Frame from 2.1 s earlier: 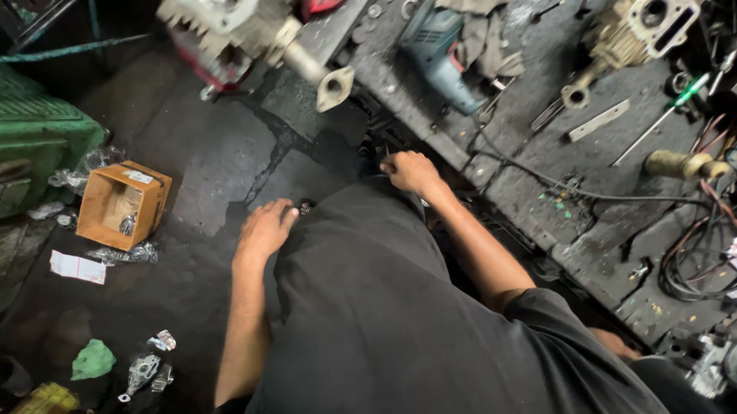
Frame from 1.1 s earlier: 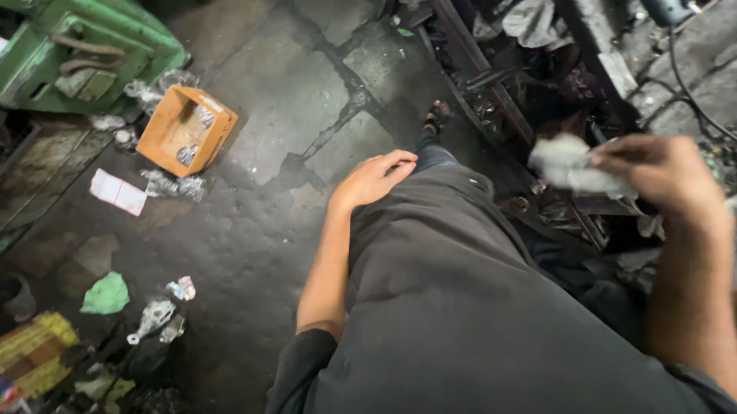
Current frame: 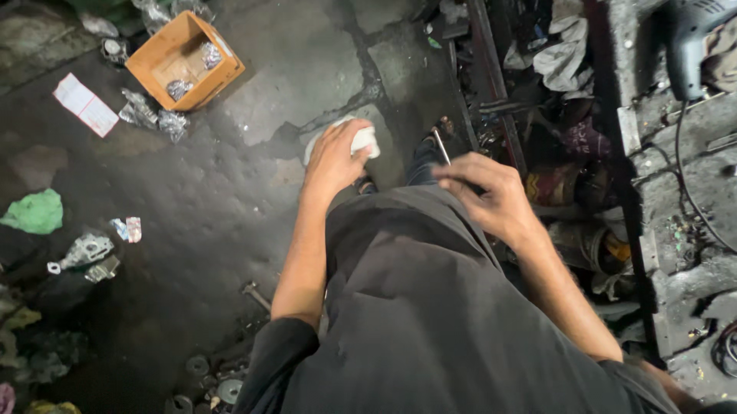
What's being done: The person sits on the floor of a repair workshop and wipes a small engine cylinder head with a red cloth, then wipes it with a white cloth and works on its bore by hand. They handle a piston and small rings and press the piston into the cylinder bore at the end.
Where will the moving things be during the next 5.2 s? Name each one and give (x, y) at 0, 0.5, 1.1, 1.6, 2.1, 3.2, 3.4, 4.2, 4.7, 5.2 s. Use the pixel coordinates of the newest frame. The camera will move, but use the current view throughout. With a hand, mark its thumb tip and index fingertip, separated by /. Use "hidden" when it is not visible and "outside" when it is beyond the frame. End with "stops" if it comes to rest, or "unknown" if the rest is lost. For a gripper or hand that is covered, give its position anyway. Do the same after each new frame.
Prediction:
white cloth: (351, 140) (396, 160) (463, 169) (495, 117) (539, 114) (562, 129) (554, 125) (501, 151) (508, 177) (531, 162)
thin steel engine valve: (442, 148) (429, 132) (490, 120) (518, 89) (554, 51) (586, 74) (592, 78) (554, 140) (531, 162) (558, 156)
left hand: (369, 151)/(367, 124) (380, 179)/(370, 124) (445, 126)/(457, 111) (518, 98)/(526, 80) (562, 81)/(571, 63) (583, 67)/(588, 82) (570, 45)/(564, 75) (504, 75)/(510, 97) (527, 119)/(519, 125) (547, 121)/(536, 117)
right hand: (445, 180)/(438, 167) (432, 157)/(431, 149) (519, 143)/(507, 143) (643, 65)/(632, 63) (576, 103)/(568, 95) (638, 127)/(635, 116) (609, 123)/(605, 117) (547, 164)/(569, 160) (550, 164)/(530, 185) (580, 155)/(557, 159)

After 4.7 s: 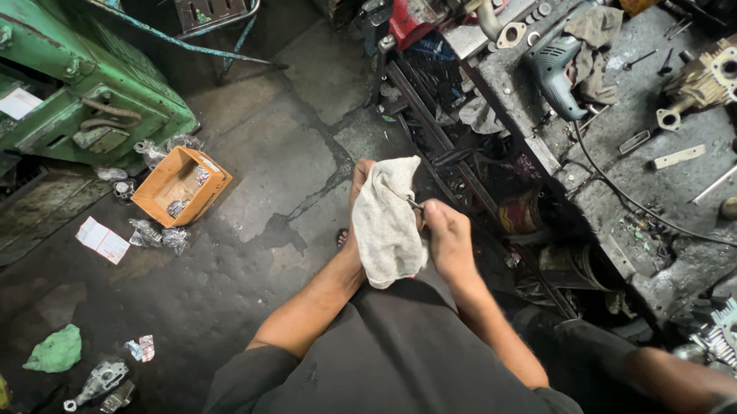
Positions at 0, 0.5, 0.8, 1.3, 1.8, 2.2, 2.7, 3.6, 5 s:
white cloth: (388, 222) (410, 205) (406, 173) (468, 133) (431, 109) (413, 90) (437, 41) (465, 43) (464, 48)
thin steel engine valve: (415, 205) (439, 194) (534, 126) outside outside outside outside outside outside
left hand: (384, 174)/(383, 180) (410, 171)/(402, 169) (418, 142)/(414, 142) (465, 127)/(480, 132) (432, 92)/(433, 103) (443, 57)/(427, 73) outside/(452, 19) (458, 10)/(461, 13) (457, 22)/(459, 14)
right hand: (428, 202)/(423, 223) (455, 190)/(440, 197) (554, 111)/(539, 99) outside outside outside outside outside outside

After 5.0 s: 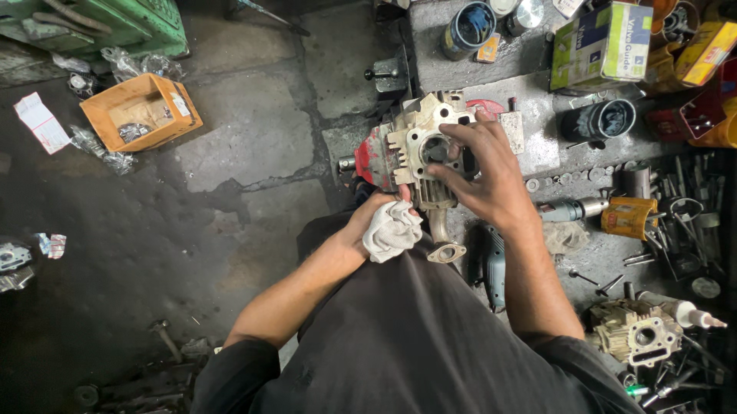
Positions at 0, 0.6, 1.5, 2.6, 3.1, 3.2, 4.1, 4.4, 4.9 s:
right hand: (432, 172)/(444, 129) (450, 173)/(440, 146) (444, 170)/(448, 137) (470, 192)/(454, 177) (465, 184)/(455, 179) (467, 184)/(457, 186) (455, 170)/(450, 151) (466, 171)/(465, 157) (468, 180)/(457, 184)

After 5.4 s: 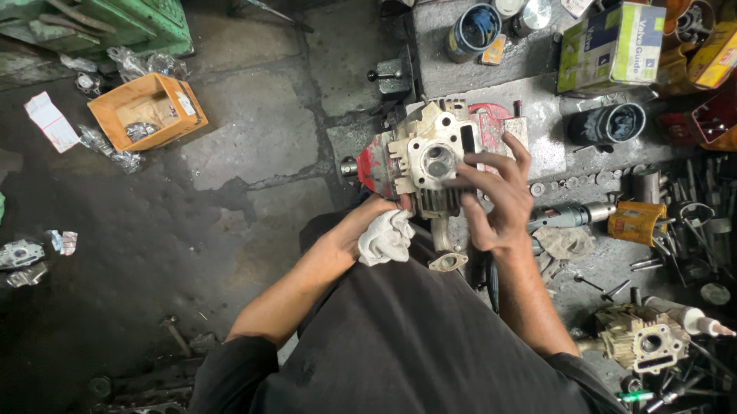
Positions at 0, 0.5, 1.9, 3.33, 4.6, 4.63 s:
white cloth: (386, 237) (387, 236) (386, 235) (393, 235) (380, 254) (380, 256)
thin steel engine valve: (438, 168) (436, 166) (434, 164) (615, 65) (437, 166) (435, 170)
right hand: (462, 193)/(457, 161) (460, 198)/(451, 160) (477, 187)/(496, 115) (613, 75)/(594, 66) (446, 179)/(446, 163) (443, 183)/(444, 169)

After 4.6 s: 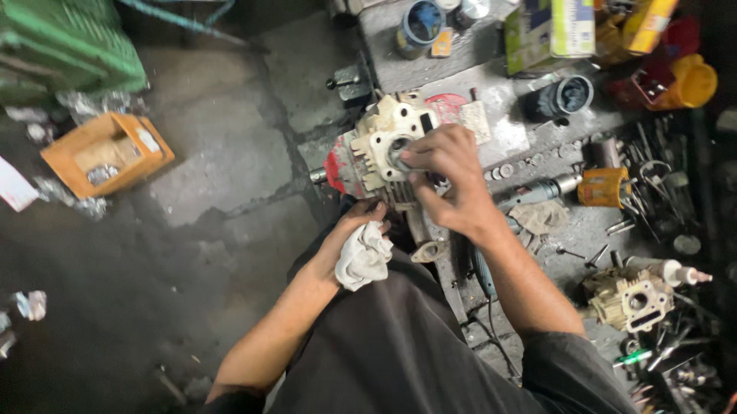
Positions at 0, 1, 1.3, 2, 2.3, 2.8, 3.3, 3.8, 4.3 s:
white cloth: (364, 255) (261, 262) (235, 238) (246, 224) (312, 272) (370, 320) (400, 289) (338, 291) hidden
thin steel engine valve: (403, 158) (388, 150) (385, 149) hidden hidden hidden hidden hidden hidden
left hand: (381, 208)/(386, 198) (277, 209)/(292, 206) (259, 189)/(269, 194) (282, 180)/(289, 193) (323, 215)/(324, 223) (335, 323)/(377, 286) (353, 287)/(373, 268) (334, 303)/(345, 294) (345, 272)/(349, 264)
right hand: (413, 169)/(411, 154) (395, 169)/(391, 140) (408, 185)/(383, 145) (243, 273)/(268, 249) (332, 323)/(340, 318) (394, 346)/(400, 332) (501, 394)/(521, 386) (544, 386)/(547, 378) (546, 355)/(545, 344)

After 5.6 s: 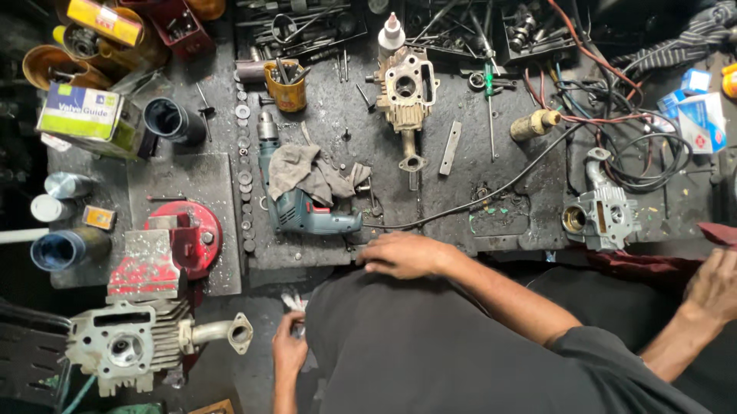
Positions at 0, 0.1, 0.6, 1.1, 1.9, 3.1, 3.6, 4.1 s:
small metal tool bit: hidden hidden hidden (501, 62) (426, 150) (329, 203) (354, 189) hidden
left hand: (314, 320)/(300, 308) (311, 303)/(294, 295) (308, 300)/(305, 303) (316, 279)/(309, 275) (362, 212)/(353, 178) (330, 205)/(339, 202) (356, 196)/(356, 192) (323, 230)/(322, 220)
right hand: (368, 273)/(362, 264) (369, 266)/(363, 257) (387, 182)/(381, 175) (491, 51)/(499, 56) (434, 158)/(426, 160) (436, 109)/(436, 107) (358, 49)/(361, 42) (292, 19)/(294, 7)

